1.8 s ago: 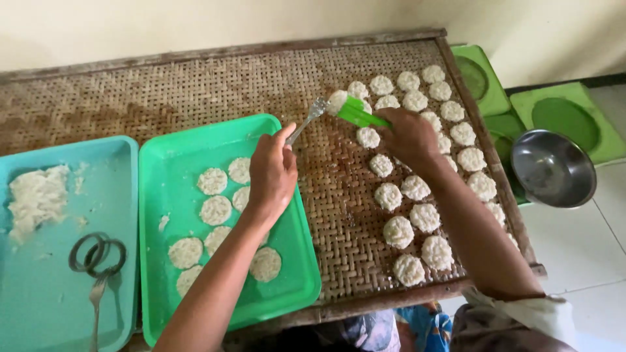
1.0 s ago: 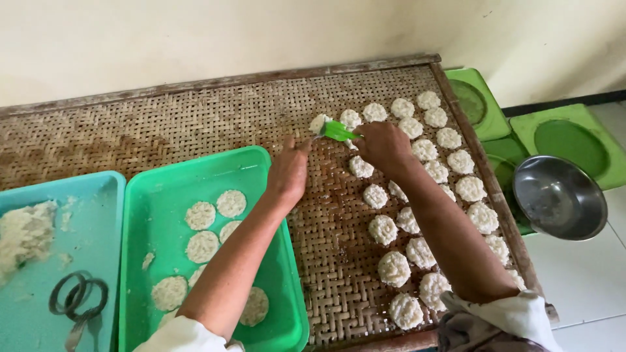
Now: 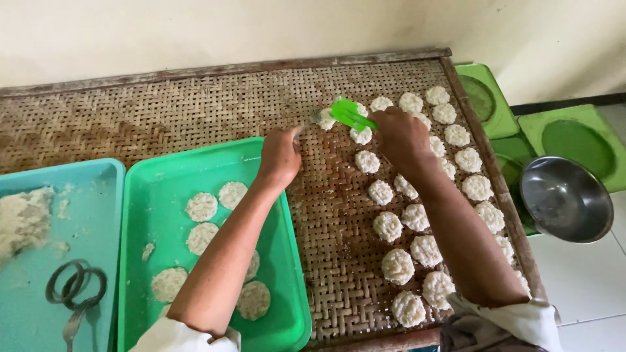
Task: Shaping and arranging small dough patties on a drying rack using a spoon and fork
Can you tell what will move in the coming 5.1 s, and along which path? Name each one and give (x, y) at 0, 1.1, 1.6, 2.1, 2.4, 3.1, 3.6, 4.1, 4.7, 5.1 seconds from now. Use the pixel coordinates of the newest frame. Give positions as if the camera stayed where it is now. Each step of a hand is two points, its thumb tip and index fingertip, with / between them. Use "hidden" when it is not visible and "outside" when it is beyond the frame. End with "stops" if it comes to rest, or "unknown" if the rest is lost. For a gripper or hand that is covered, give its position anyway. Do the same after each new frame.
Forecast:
metal fork: (306, 123) (313, 131) (301, 130) (301, 134) (300, 133) (302, 132) (304, 132) (303, 133) (299, 131) (295, 132)
left hand: (298, 146)/(307, 132) (298, 150)/(308, 137) (293, 152)/(300, 139) (292, 153)/(299, 139) (289, 153)/(297, 138) (290, 154)/(298, 141) (292, 154)/(300, 141) (291, 153)/(300, 138) (289, 152)/(297, 138) (285, 152)/(293, 139)
right hand: (382, 130)/(374, 123) (383, 130)/(374, 126) (382, 124)/(372, 118) (383, 128)/(374, 123) (383, 130)/(376, 124) (370, 128)/(361, 121) (384, 121)/(371, 113) (373, 124)/(361, 120) (385, 117)/(379, 113) (383, 110)/(371, 104)

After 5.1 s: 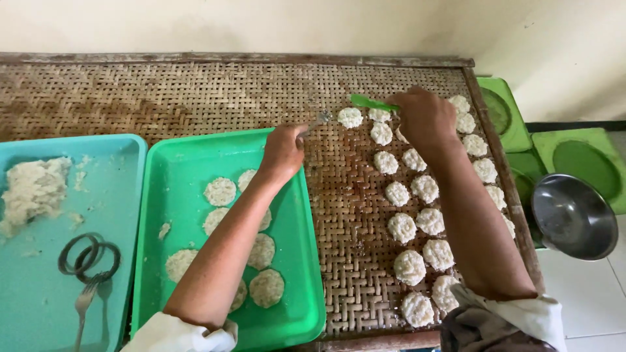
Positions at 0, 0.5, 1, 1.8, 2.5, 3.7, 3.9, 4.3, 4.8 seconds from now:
green plastic spatula: (372, 103) (382, 115) (367, 139) (208, 195) (210, 222) (209, 226) (217, 231) (228, 220) (220, 229)
metal fork: (314, 123) (316, 126) (217, 150) (90, 283) (109, 295) (153, 290) (148, 294) (136, 297) (129, 285)
small dough scrap: (164, 231) (164, 231) (164, 231) (164, 231) (176, 242) hidden hidden hidden hidden
left hand: (301, 143)/(311, 130) (304, 143)/(312, 128) (196, 177)/(205, 155) (78, 332)/(86, 292) (90, 343)/(101, 303) (138, 331)/(146, 296) (131, 335)/(141, 298) (120, 341)/(130, 304) (116, 328)/(123, 290)
right hand: (404, 110)/(392, 103) (407, 124)/(399, 117) (395, 165)/(397, 142) (236, 184)/(228, 178) (246, 204)/(237, 209) (245, 225)/(235, 226) (253, 220)/(243, 228) (261, 213)/(243, 201) (242, 227)/(235, 219)

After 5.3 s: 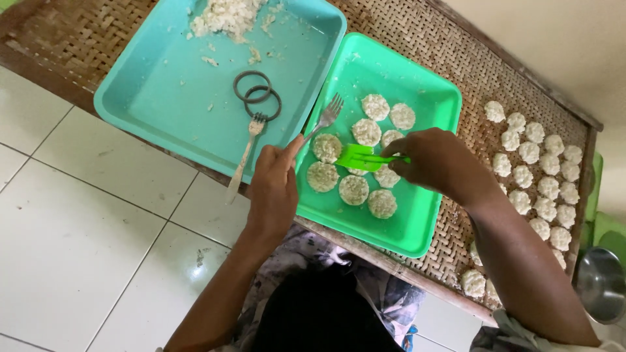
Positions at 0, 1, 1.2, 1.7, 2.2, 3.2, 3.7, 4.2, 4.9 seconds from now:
green plastic spatula: (366, 158) (350, 158) (349, 159) (356, 155) (459, 142) (500, 151) (505, 157) (510, 157) (519, 148)
metal fork: (317, 127) (326, 119) (327, 120) (327, 126) (386, 127) (488, 139) (490, 140) (496, 141) (480, 129)
round white dough patty: (327, 148) (324, 145) (323, 145) (330, 139) (452, 109) (506, 131) (509, 137) (510, 135) (500, 138)
left hand: (288, 162)/(304, 130) (303, 160)/(314, 131) (304, 160)/(315, 132) (301, 165)/(314, 135) (350, 167)/(370, 136) (457, 149)/(477, 141) (462, 148)/(483, 140) (475, 151)/(491, 148) (459, 134)/(472, 128)
right hand: (395, 165)/(385, 160) (375, 166)/(366, 160) (372, 170)/(360, 159) (374, 173)/(366, 154) (470, 175)/(477, 152) (502, 172)/(500, 160) (514, 183)/(508, 168) (520, 185)/(516, 168) (525, 177)/(523, 157)

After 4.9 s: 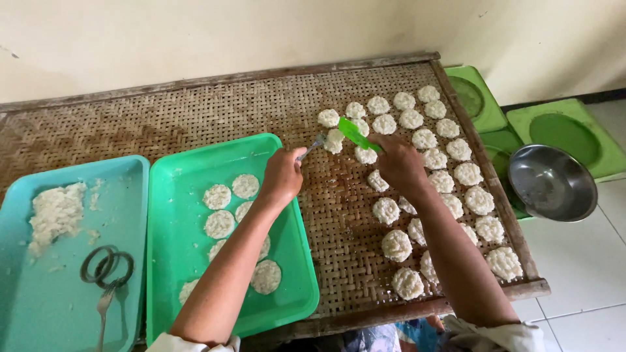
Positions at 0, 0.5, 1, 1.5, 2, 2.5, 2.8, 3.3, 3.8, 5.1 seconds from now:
green plastic spatula: (357, 136) (354, 141) (356, 136) (356, 144) (347, 135) (343, 130) (345, 132) (344, 139) (349, 145) (361, 139)
right hand: (381, 154)/(367, 140) (384, 153)/(370, 143) (388, 150)/(375, 141) (393, 152)/(375, 145) (379, 140)/(363, 135) (373, 132)/(359, 128) (373, 134)/(364, 133) (372, 140)/(362, 139) (376, 138)/(374, 135) (395, 142)/(382, 137)

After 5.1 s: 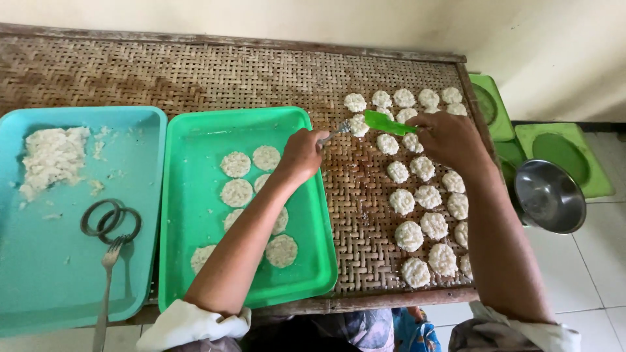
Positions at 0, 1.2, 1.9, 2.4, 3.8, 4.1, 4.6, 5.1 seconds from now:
green plastic spatula: (387, 124) (383, 130) (383, 123) (387, 129) (381, 109) (377, 116) (341, 167) (222, 205)
metal fork: (334, 134) (349, 137) (341, 133) (332, 128) (330, 127) (329, 127) (192, 182) (132, 280)
left hand: (321, 149)/(332, 137) (332, 152)/(343, 140) (326, 148)/(336, 135) (318, 143)/(327, 130) (317, 144)/(330, 131) (315, 144)/(327, 130) (171, 216)/(177, 190) (114, 325)/(125, 290)
right hand: (423, 132)/(409, 126) (410, 145)/(401, 137) (412, 138)/(402, 130) (415, 143)/(404, 135) (408, 108)/(403, 108) (408, 118)/(397, 114) (386, 183)/(375, 169) (253, 211)/(237, 202)

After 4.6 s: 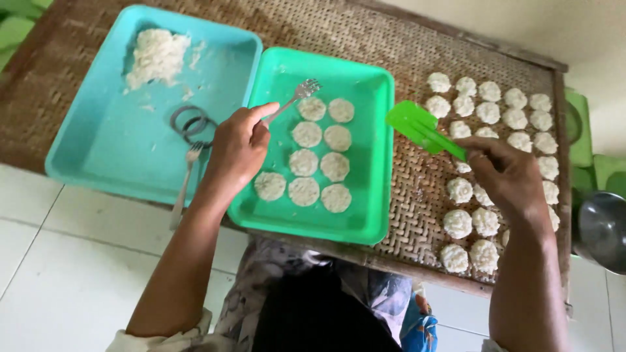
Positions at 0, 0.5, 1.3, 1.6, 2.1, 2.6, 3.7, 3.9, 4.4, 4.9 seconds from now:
green plastic spatula: (426, 132) (310, 133) (315, 160) (313, 168) (309, 174) (302, 155) (252, 168) (265, 168) (286, 137) (298, 136)
metal fork: (289, 104) (220, 173) (229, 176) (243, 163) (249, 155) (245, 158) (204, 169) (203, 168) (221, 180) (242, 169)
left hand: (262, 130)/(273, 107) (199, 205)/(211, 180) (210, 205)/(220, 183) (225, 196)/(232, 169) (234, 194)/(237, 161) (229, 199)/(232, 171) (188, 211)/(189, 179) (188, 212)/(187, 179) (201, 219)/(209, 194) (227, 214)/(227, 183)
right hand: (471, 159)/(462, 143) (337, 146)/(326, 133) (342, 154)/(334, 146) (339, 161)/(329, 156) (341, 170)/(336, 167) (330, 137)/(320, 138) (288, 170)/(282, 173) (296, 161)/(294, 168) (310, 124)/(303, 123) (318, 110)/(302, 106)

